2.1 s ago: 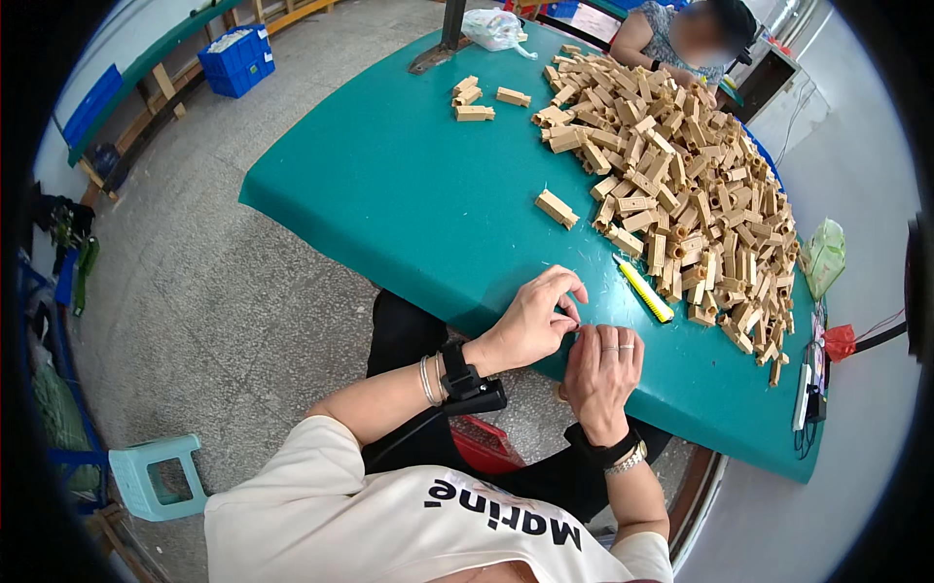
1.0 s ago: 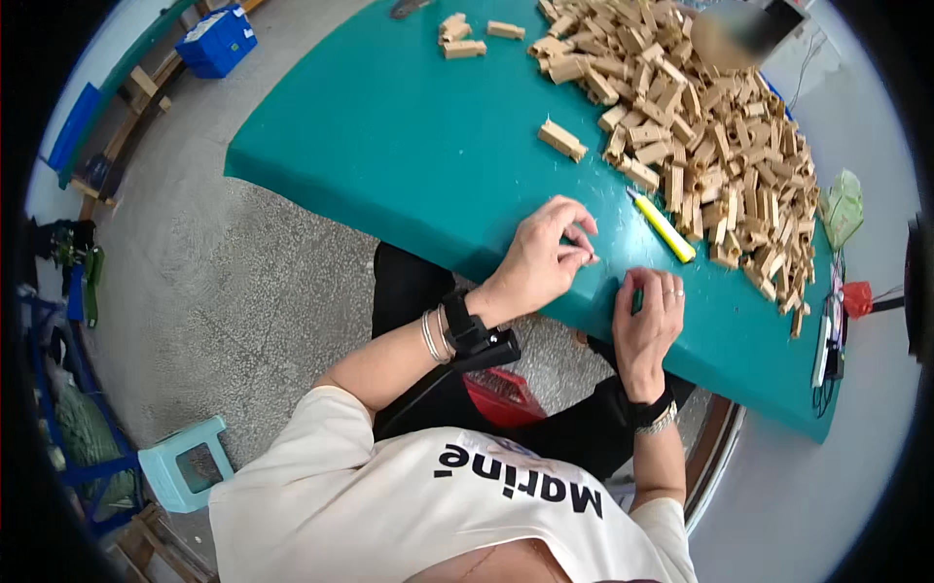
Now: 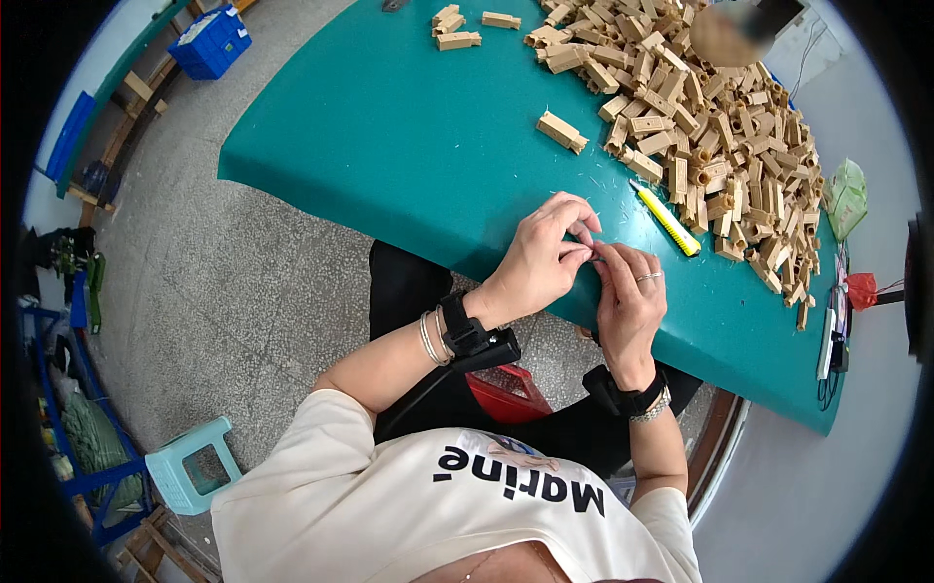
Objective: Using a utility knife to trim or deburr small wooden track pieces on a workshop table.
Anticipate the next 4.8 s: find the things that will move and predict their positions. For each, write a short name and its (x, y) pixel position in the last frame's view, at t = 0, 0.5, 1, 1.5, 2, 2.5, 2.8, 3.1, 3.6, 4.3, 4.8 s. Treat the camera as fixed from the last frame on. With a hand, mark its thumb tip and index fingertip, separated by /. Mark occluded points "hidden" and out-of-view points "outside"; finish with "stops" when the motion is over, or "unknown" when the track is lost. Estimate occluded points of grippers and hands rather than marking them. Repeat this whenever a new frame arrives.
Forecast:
right hand: (603, 265)/(603, 247) (607, 271)/(609, 258) (610, 281)/(610, 266) (609, 281)/(611, 265) (614, 278)/(619, 273) (633, 272)/(641, 264) (624, 271)/(634, 265) (621, 269)/(630, 268) (608, 273)/(610, 249) (613, 280)/(613, 259) (621, 282)/(624, 267)

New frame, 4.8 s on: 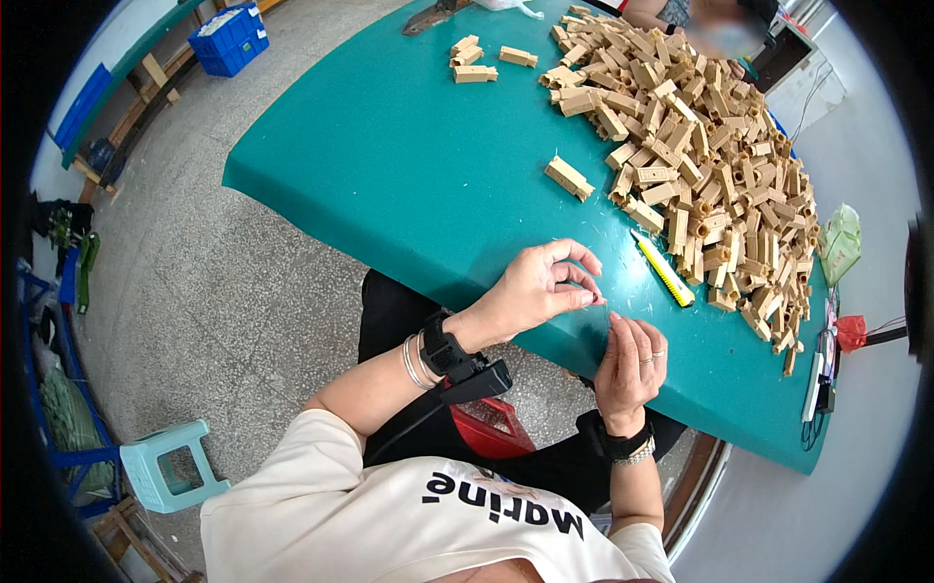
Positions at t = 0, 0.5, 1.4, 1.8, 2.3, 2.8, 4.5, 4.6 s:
left hand: (592, 306)/(600, 273) (588, 308)/(599, 277) outside (560, 571)/outside (518, 429)/(574, 374) outside outside outside
right hand: (614, 329)/(618, 315) (732, 375)/(740, 365) (719, 396)/(729, 366) stops

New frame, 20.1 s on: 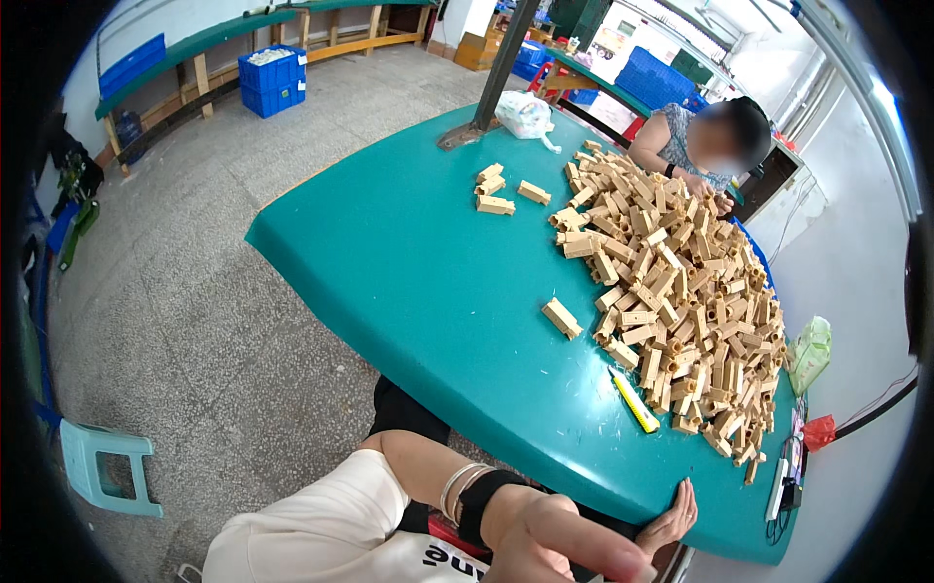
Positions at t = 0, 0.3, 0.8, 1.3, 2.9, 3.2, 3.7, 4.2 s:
left hand: outside outside (551, 554)/(553, 539) (558, 546)/(568, 546) unknown

